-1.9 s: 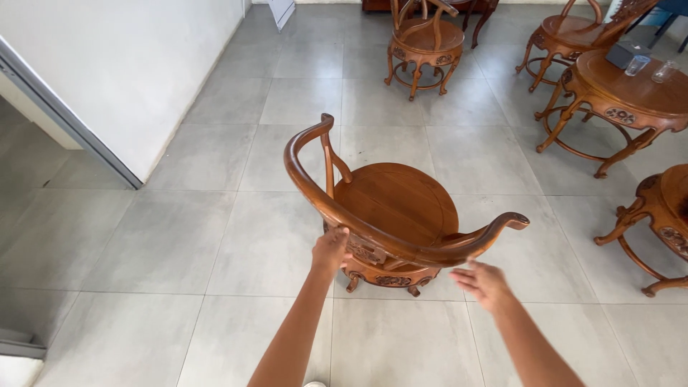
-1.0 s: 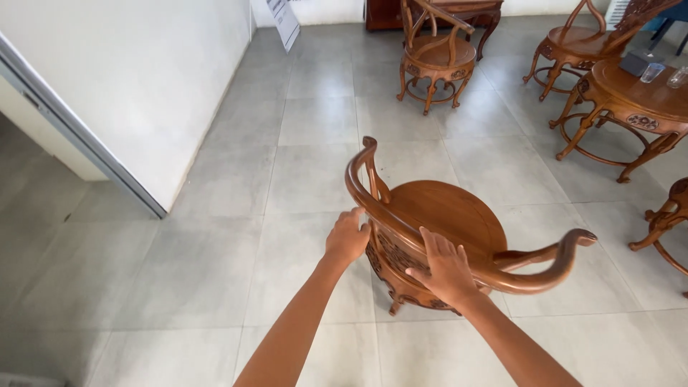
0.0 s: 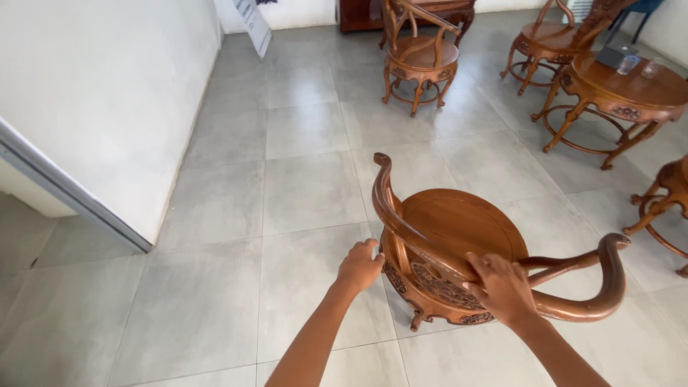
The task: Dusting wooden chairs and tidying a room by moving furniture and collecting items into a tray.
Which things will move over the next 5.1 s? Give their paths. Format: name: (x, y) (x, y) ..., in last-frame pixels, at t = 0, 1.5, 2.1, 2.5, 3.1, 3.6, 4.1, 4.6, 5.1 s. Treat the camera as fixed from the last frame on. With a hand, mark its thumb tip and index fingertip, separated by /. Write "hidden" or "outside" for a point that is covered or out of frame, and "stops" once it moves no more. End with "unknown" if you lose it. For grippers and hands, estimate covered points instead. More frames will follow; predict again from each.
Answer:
carved wooden armchair: (456, 253) (458, 241) (469, 241) (473, 240) (484, 244) (474, 238) (481, 242) (479, 252) (496, 252)
left hand: (380, 253)/(373, 242) (398, 230)/(389, 220) (424, 241)/(379, 234) (422, 244)/(380, 234) (399, 228)/(400, 239) (431, 240)/(422, 251) (430, 235)/(428, 241) (418, 231)/(416, 242) (448, 246)/(439, 249)
right hand: (465, 288)/(462, 253) (593, 289)/(598, 315) (582, 298)/(586, 310) (584, 298)/(610, 316) (506, 273)/(526, 258) (478, 289)/(515, 278) (464, 285)/(502, 277) (555, 285)/(627, 315) (620, 339)/(598, 352)

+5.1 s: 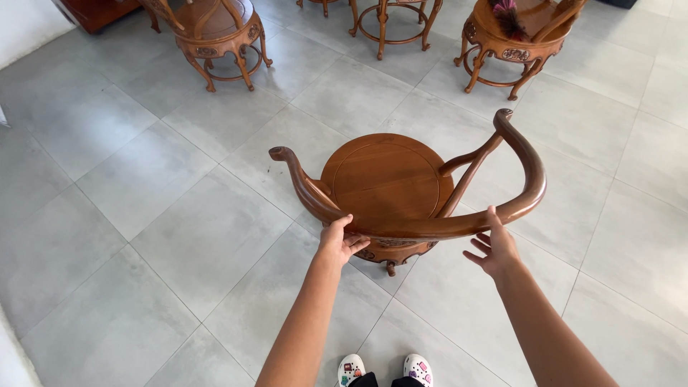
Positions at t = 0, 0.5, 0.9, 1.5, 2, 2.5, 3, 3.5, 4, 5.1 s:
carved wooden armchair: (387, 197) (402, 197) (401, 208) (392, 218) (387, 215) (394, 215) (401, 217) (393, 212) (387, 208) (385, 220)
left hand: (350, 216)/(345, 220) (362, 219)/(362, 224) (357, 232)/(359, 233) (403, 249)/(389, 235) (331, 244)/(320, 258) (342, 241)/(347, 244) (356, 242)/(320, 225) (390, 261)/(386, 236) (390, 261)/(387, 238) (405, 282)/(399, 251)
right hand: (491, 209)/(483, 223) (495, 208)/(489, 218) (487, 220)/(485, 228) (426, 254)/(429, 236) (509, 224)/(524, 230) (499, 220)/(506, 223) (488, 237)/(519, 195) (465, 257)/(458, 230) (466, 256)/(459, 229) (435, 301)/(432, 258)

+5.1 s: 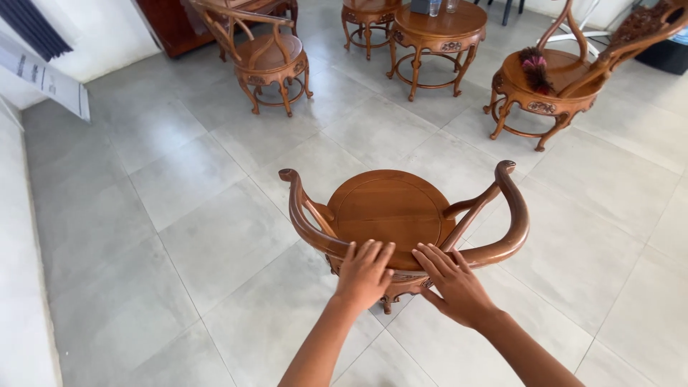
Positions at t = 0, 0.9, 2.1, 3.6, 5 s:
carved wooden armchair: (390, 229) (356, 204) (356, 204) hidden hidden
dark gray tissue box: (421, 5) (421, 5) (421, 5) (421, 5) (388, 34)
plastic cup with blue lid: (434, 8) (434, 8) (434, 8) (434, 8) (413, 33)
left hand: (392, 272)/(390, 244) (481, 220)/(470, 228) (508, 75)/(498, 89) (391, 5)/(389, 8) (396, 37)/(391, 36)
right hand: (414, 289)/(416, 249) (520, 247)/(515, 222) (534, 78)/(531, 87) (427, 8)/(433, 2) (408, 38)/(416, 32)

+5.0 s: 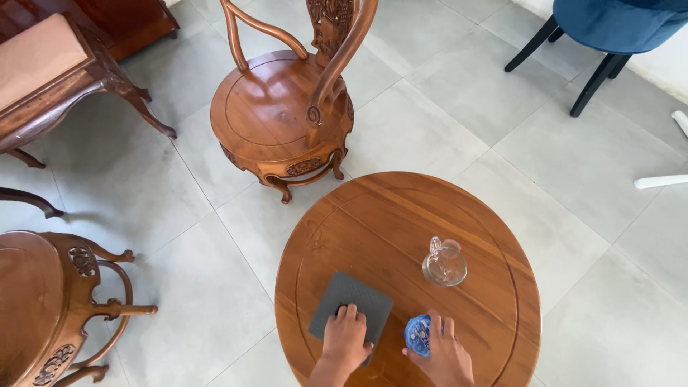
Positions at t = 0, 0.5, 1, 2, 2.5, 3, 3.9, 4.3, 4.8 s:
dark gray tissue box: (351, 312) (352, 319) (330, 282) stops
plastic cup with blue lid: (421, 335) (427, 339) (401, 303) (401, 303) (401, 303) (401, 303) (401, 303) hidden hidden
brown and pink feather duster: outside outside outside outside (654, 330) (552, 164) (582, 78) outside outside
clear glass mug: (444, 263) (444, 263) (444, 263) (444, 263) (444, 263) (444, 263) (539, 103) outside outside
left hand: (367, 347)/(358, 322) (377, 358)/(370, 349) outside outside outside (447, 254)/(392, 208) (563, 123)/(466, 91) outside outside
right hand: (405, 353)/(432, 309) (428, 362)/(453, 325) outside outside (665, 340)/(667, 324) (558, 171)/(566, 167) (595, 86)/(590, 89) outside outside

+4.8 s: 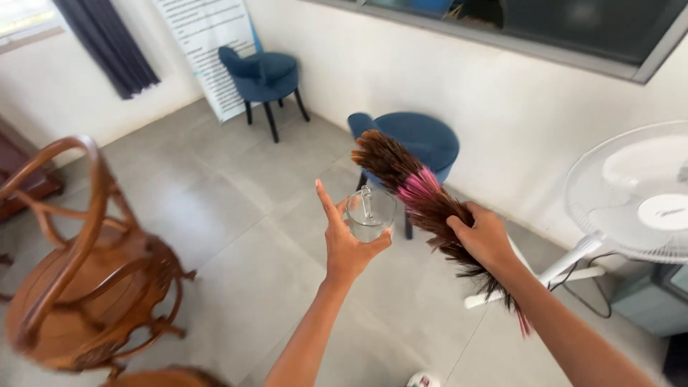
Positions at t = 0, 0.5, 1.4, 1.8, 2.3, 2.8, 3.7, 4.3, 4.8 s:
brown and pink feather duster: (435, 210) (564, 105) outside outside outside outside outside outside outside
clear glass mug: (370, 213) (490, 131) outside outside outside hidden outside outside outside
left hand: (389, 233)/(315, 181) (507, 145)/(430, 109) outside outside outside outside outside outside outside
right hand: (452, 217)/(456, 212) (558, 128)/(550, 129) outside outside outside outside outside outside outside

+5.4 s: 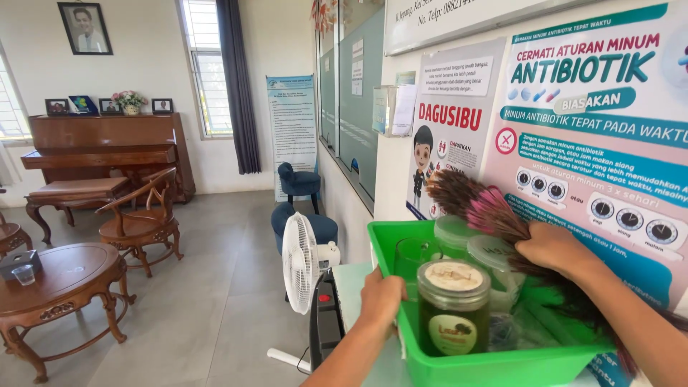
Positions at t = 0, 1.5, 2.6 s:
brown and pink feather duster: (521, 236) (249, 209) (146, 202)
green plastic tray: (484, 306) (188, 265) (105, 239)
left hand: (400, 288)/(402, 274) (82, 259)/(96, 253) (40, 245)/(49, 237)
right hand: (523, 247)/(530, 240) (239, 212)/(249, 216) (140, 207)/(149, 212)

